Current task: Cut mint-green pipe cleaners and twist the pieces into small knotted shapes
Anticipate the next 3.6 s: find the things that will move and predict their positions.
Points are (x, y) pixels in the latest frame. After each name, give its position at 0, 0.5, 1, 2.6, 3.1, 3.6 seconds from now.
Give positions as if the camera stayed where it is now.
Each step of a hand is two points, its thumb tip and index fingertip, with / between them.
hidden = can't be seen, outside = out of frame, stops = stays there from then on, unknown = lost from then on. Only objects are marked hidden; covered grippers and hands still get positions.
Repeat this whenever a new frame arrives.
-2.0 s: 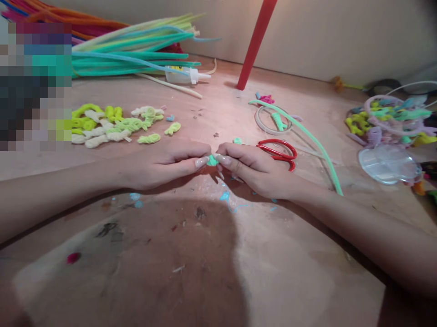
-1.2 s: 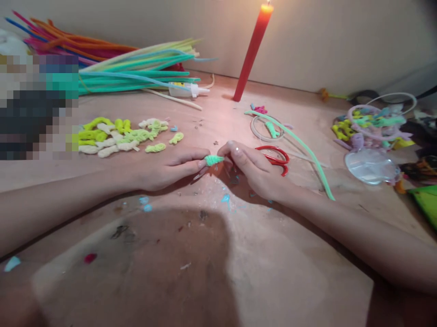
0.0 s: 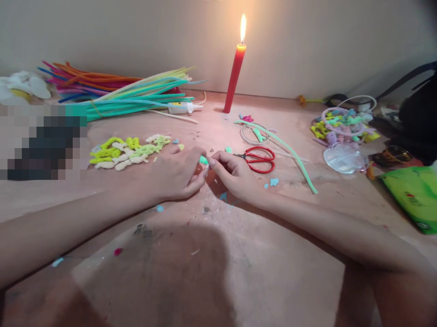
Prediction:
small twisted mint-green pipe cleaner piece: (203, 161) (203, 164) (203, 165) (219, 159) stops
light blue pipe cleaner: (137, 100) (137, 100) (137, 100) (156, 110) (153, 113) (149, 114)
left hand: (204, 168)/(203, 161) (200, 170)/(203, 161) (201, 170)/(203, 162) (156, 104)/(151, 99) (154, 114)/(151, 94) (151, 113)/(152, 100)
right hand: (204, 158)/(209, 172) (204, 164)/(210, 176) (204, 163)/(213, 175) (239, 119)/(249, 130) (205, 113)/(205, 120) unknown

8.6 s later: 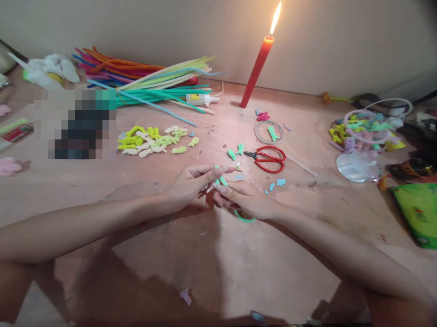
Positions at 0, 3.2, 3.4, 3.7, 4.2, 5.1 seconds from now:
mint-green pipe cleaner: (229, 191) hidden (185, 115) (201, 129) (198, 141) (210, 197)
red-handled scissors: (266, 159) (263, 159) (263, 160) (267, 143) (243, 173) (225, 172)
right hand: (213, 185)/(220, 207) (259, 161)/(264, 159) (262, 168)/(264, 158) (266, 154)/(268, 129) (239, 178)/(234, 163) (227, 181)/(210, 147)

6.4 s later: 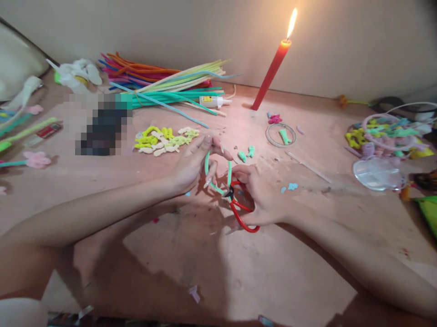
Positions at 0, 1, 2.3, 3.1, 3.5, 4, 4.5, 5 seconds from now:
mint-green pipe cleaner: (218, 182) (210, 169) (222, 157) (222, 162) (217, 172) (219, 177) (221, 177) (223, 174)
red-handled scissors: (240, 204) (246, 195) (246, 184) (256, 183) (242, 190) (241, 191) (238, 203) (237, 195)
left hand: (221, 127)/(216, 147) (204, 113)/(206, 133) (213, 117)/(214, 128) (215, 113)/(216, 134) (218, 115)/(214, 145) (226, 116)/(225, 141) (220, 131)/(224, 142) (214, 135)/(218, 141)
right hand: (225, 226)/(219, 175) (230, 202)/(237, 174) (229, 190)/(241, 182) (242, 189)/(249, 167) (233, 193)/(236, 172) (230, 198)/(231, 177) (226, 216)/(226, 192) (226, 203)/(226, 187)

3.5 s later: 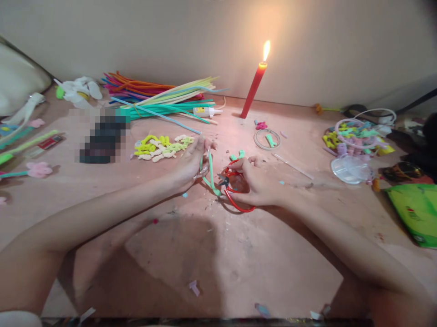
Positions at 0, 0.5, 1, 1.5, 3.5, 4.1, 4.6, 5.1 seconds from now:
mint-green pipe cleaner: (211, 173) (213, 178) (215, 178) (217, 175) (234, 166) (236, 174) (237, 182) (238, 184)
red-handled scissors: (235, 189) (233, 190) (231, 200) (230, 193) (246, 187) (253, 186) (254, 195) (262, 198)
left hand: (209, 123)/(207, 150) (217, 124)/(217, 146) (213, 137)/(216, 146) (207, 141)/(211, 146) (231, 164)/(229, 169) (237, 172)/(235, 178) (242, 184)/(239, 191) (244, 193)/(241, 198)
right hand: (226, 192)/(228, 173) (224, 197)/(224, 178) (221, 213)/(220, 191) (220, 200)/(220, 187) (227, 201)/(238, 179) (247, 186)/(234, 177) (250, 199)/(241, 188) (259, 200)/(236, 197)

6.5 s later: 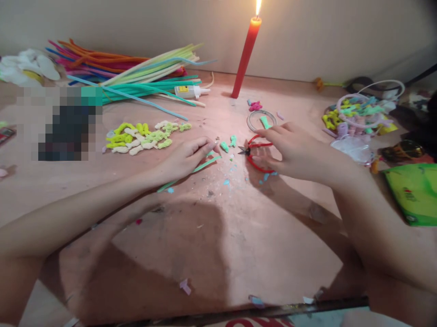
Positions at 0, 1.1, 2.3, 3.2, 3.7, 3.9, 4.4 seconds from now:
mint-green pipe cleaner: (195, 171) (184, 114) (223, 164) (206, 147) (208, 148) (214, 153) (211, 157)
left hand: (218, 144)/(216, 156) (180, 99)/(170, 101) (225, 152)/(217, 163) (219, 144)/(215, 146) (222, 148)/(220, 153) (224, 152)/(228, 154) (226, 152)/(219, 160)

